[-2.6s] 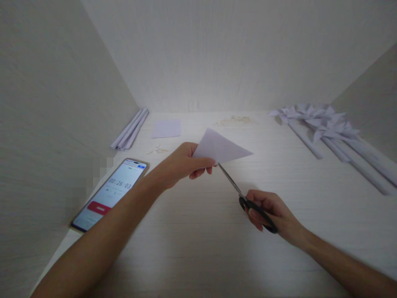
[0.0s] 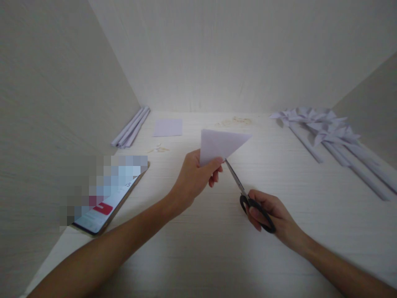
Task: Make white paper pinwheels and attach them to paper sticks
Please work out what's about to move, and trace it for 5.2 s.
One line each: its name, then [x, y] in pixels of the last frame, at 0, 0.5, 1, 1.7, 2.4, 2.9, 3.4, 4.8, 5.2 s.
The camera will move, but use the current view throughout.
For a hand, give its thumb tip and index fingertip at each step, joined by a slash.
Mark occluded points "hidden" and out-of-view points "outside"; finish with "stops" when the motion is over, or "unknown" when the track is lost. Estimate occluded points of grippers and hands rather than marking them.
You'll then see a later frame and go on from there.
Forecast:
white creased paper square: [220, 144] [208, 142] [223, 160] [225, 160] [223, 157] [223, 158] [235, 170] [230, 177] [228, 174]
black-handled scissors: [246, 197] [250, 187] [258, 167] [219, 122] stops
left hand: [224, 159]/[220, 168] [217, 153]/[219, 154] [230, 173]/[230, 175] [229, 175]/[231, 178] [227, 171]/[230, 174] [223, 169]/[224, 165] [226, 173]/[236, 168] [224, 183]/[226, 177] [223, 183]/[227, 176]
right hand: [248, 206]/[253, 215] [252, 194]/[252, 204] [257, 173]/[257, 184] [225, 125]/[226, 124] [225, 123]/[226, 121] [254, 153]/[237, 160] [248, 161]/[236, 163] [244, 164]/[239, 168] [244, 163]/[239, 166]

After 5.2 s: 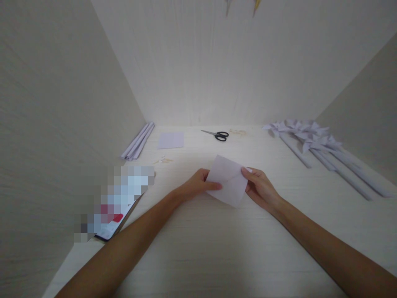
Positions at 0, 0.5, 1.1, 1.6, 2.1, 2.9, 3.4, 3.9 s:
white creased paper square: [227, 180] [220, 172] [216, 165] [217, 168] [210, 158] [204, 145] stops
black-handled scissors: [215, 134] [215, 134] [215, 134] [216, 134] [222, 130] [247, 179] [243, 189] [238, 197]
left hand: [223, 188]/[226, 182] [214, 168]/[209, 156] [216, 167]/[214, 164] [216, 168]/[216, 166] [208, 158]/[209, 160] [202, 143]/[200, 144] [205, 139]/[201, 139] [205, 138]/[201, 138]
right hand: [240, 169]/[236, 173] [232, 179]/[230, 180] [236, 150]/[233, 156] [219, 135]/[220, 135] [222, 133]/[225, 140] [246, 189]/[248, 196] [242, 198]/[246, 203] [236, 205]/[244, 212]

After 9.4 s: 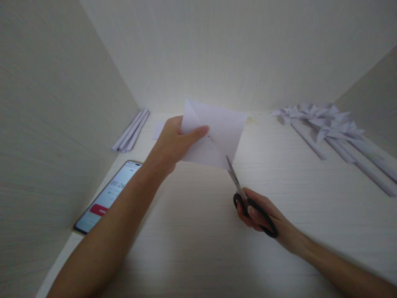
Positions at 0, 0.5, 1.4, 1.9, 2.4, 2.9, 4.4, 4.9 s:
white creased paper square: [211, 136] [212, 136] [211, 137] [211, 137] [210, 137] [211, 138] [220, 148] [219, 148]
left hand: [208, 127]/[207, 127] [208, 128]/[206, 125] [209, 130]/[207, 128] [207, 131]/[206, 128] [209, 131]/[207, 131] [209, 130]/[207, 131] [220, 139]/[217, 140] [220, 139]/[217, 139]
right hand: [245, 206]/[243, 215] [245, 206]/[246, 216] [245, 207]/[250, 215] [243, 209]/[253, 215] [240, 208]/[253, 216] [239, 208]/[253, 216] [239, 205]/[249, 214] [239, 206]/[250, 214]

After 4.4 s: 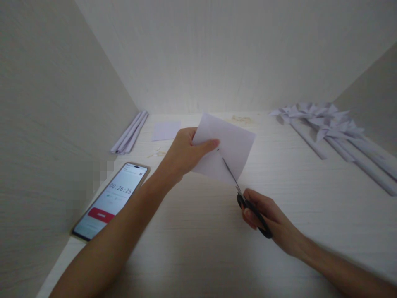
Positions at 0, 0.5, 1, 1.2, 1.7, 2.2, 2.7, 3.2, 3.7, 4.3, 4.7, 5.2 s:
white creased paper square: [221, 149] [220, 149] [222, 150] [222, 150] [223, 149] [231, 145] [231, 135] [216, 127] [215, 129] stops
black-handled scissors: [241, 195] [241, 195] [242, 194] [241, 194] [244, 196] [250, 191] [252, 185] [247, 189] [245, 191] stops
left hand: [221, 141]/[218, 141] [221, 140]/[218, 141] [223, 142]/[219, 143] [224, 142]/[220, 143] [224, 141]/[221, 142] [226, 141]/[224, 140] [229, 145]/[225, 139] [217, 139]/[213, 132] [218, 140]/[214, 135] stops
right hand: [241, 207]/[251, 216] [241, 208]/[252, 216] [240, 207]/[252, 216] [240, 206]/[252, 215] [243, 206]/[252, 214] [253, 202]/[257, 210] [255, 192]/[254, 204] [246, 197]/[251, 208] [243, 199]/[248, 212] stops

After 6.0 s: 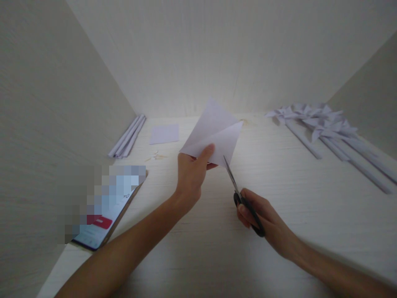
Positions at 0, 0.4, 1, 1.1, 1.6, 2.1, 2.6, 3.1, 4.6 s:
white creased paper square: [213, 134] [213, 134] [213, 134] [213, 134] [213, 135] [213, 135] [214, 135] [219, 140] [219, 141]
left hand: [215, 144]/[212, 139] [215, 144]/[212, 140] [215, 145]/[213, 140] [215, 145]/[213, 140] [215, 144]/[212, 141] [216, 144]/[212, 140] [216, 146]/[213, 142] [222, 149]/[219, 145] [222, 151]/[219, 145]

